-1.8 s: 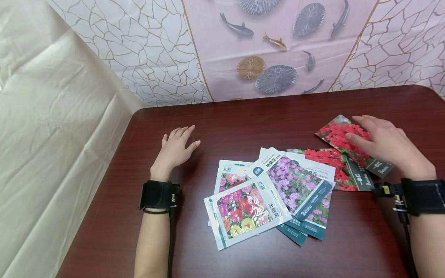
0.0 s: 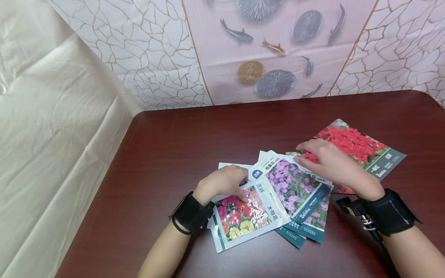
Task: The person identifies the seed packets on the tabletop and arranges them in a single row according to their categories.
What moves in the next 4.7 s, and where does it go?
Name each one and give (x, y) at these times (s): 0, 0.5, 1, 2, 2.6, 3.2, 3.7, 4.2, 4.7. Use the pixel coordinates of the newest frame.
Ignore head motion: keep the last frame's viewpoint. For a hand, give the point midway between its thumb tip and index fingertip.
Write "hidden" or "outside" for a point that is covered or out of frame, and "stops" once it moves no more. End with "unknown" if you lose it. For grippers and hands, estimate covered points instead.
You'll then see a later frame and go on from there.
white seed packet with multicolored flowers: (246, 213) (246, 214) (247, 213) (254, 193) (236, 166) (205, 151) (188, 149) (178, 153) (176, 159)
left hand: (252, 192) (253, 193) (250, 192) (249, 172) (227, 149) (195, 136) (180, 136) (171, 141) (168, 147)
right hand: (300, 155) (300, 157) (298, 158) (296, 158) (300, 154) (323, 140) (346, 130) (352, 130) (350, 133)

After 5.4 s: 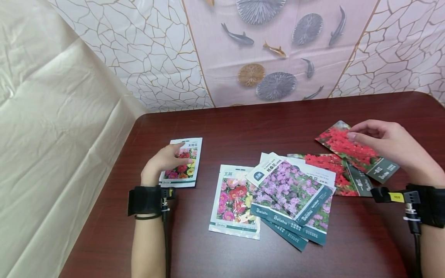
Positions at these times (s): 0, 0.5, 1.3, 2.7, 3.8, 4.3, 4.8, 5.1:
white seed packet with multicolored flowers: (181, 162) (182, 162) (168, 162) (142, 163) stops
left hand: (193, 151) (204, 158) (192, 157) (167, 156) (182, 145) (208, 147) (233, 166) (239, 175)
right hand: (350, 135) (349, 138) (351, 139) (351, 139) (352, 138) (351, 138) (341, 145) (329, 151)

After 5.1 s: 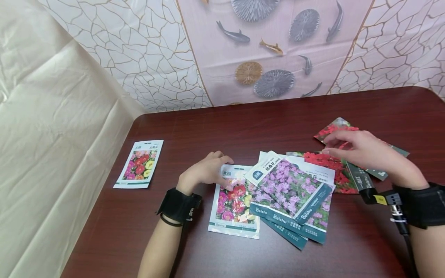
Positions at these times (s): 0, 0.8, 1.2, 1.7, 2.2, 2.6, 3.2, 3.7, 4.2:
white seed packet with multicolored flowers: (235, 199) (236, 201) (225, 193) (223, 183) (234, 178) (253, 181) (262, 179) (268, 165) (266, 163)
left hand: (238, 174) (227, 176) (221, 167) (218, 155) (223, 149) (240, 153) (246, 155) (252, 161) (249, 160)
right hand: (328, 149) (313, 159) (312, 159) (305, 161) (288, 169) (283, 175) (282, 173) (290, 162) (296, 158)

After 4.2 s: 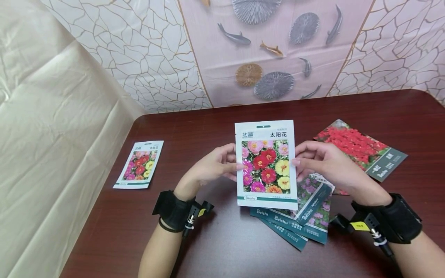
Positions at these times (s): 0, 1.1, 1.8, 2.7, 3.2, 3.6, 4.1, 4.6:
white seed packet with multicolored flowers: (266, 164) (223, 149) (205, 158) (190, 162) (189, 164) (189, 164) (183, 164) (174, 164)
left hand: (249, 160) (212, 147) (197, 152) (181, 158) (190, 153) (216, 162) (209, 161) (196, 161)
right hand: (295, 159) (335, 130) (363, 119) (370, 119) (370, 119) (371, 120) (367, 121) (367, 122)

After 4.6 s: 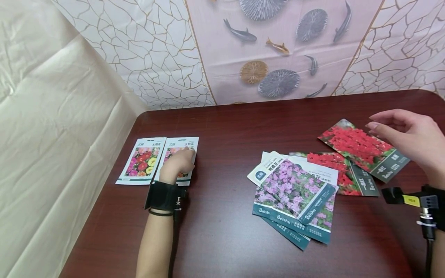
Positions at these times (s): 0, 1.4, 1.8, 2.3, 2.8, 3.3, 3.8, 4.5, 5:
seed packet with purple flowers: (292, 187) (292, 187) (292, 187) (292, 187) (292, 187) (290, 189) (289, 189) (290, 184) (292, 173)
left hand: (199, 159) (210, 146) (228, 148) (249, 160) (259, 169) (262, 172) (265, 180) (264, 181) (260, 169)
right hand: (374, 122) (368, 124) (358, 128) (326, 151) (308, 170) (305, 179) (303, 181) (303, 174) (304, 162)

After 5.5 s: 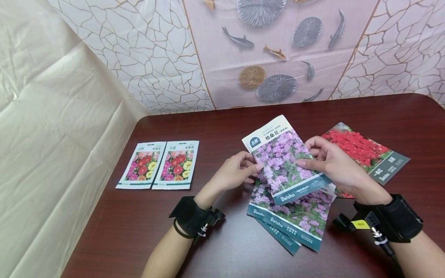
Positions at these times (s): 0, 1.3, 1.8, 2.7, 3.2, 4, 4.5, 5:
seed packet with purple flowers: (284, 161) (273, 161) (260, 159) (232, 160) (224, 162) (220, 166) stops
left hand: (264, 164) (255, 154) (246, 151) (223, 151) (216, 153) (213, 158) (225, 156) (242, 172)
right hand: (304, 156) (301, 156) (316, 146) (356, 129) (365, 127) stops

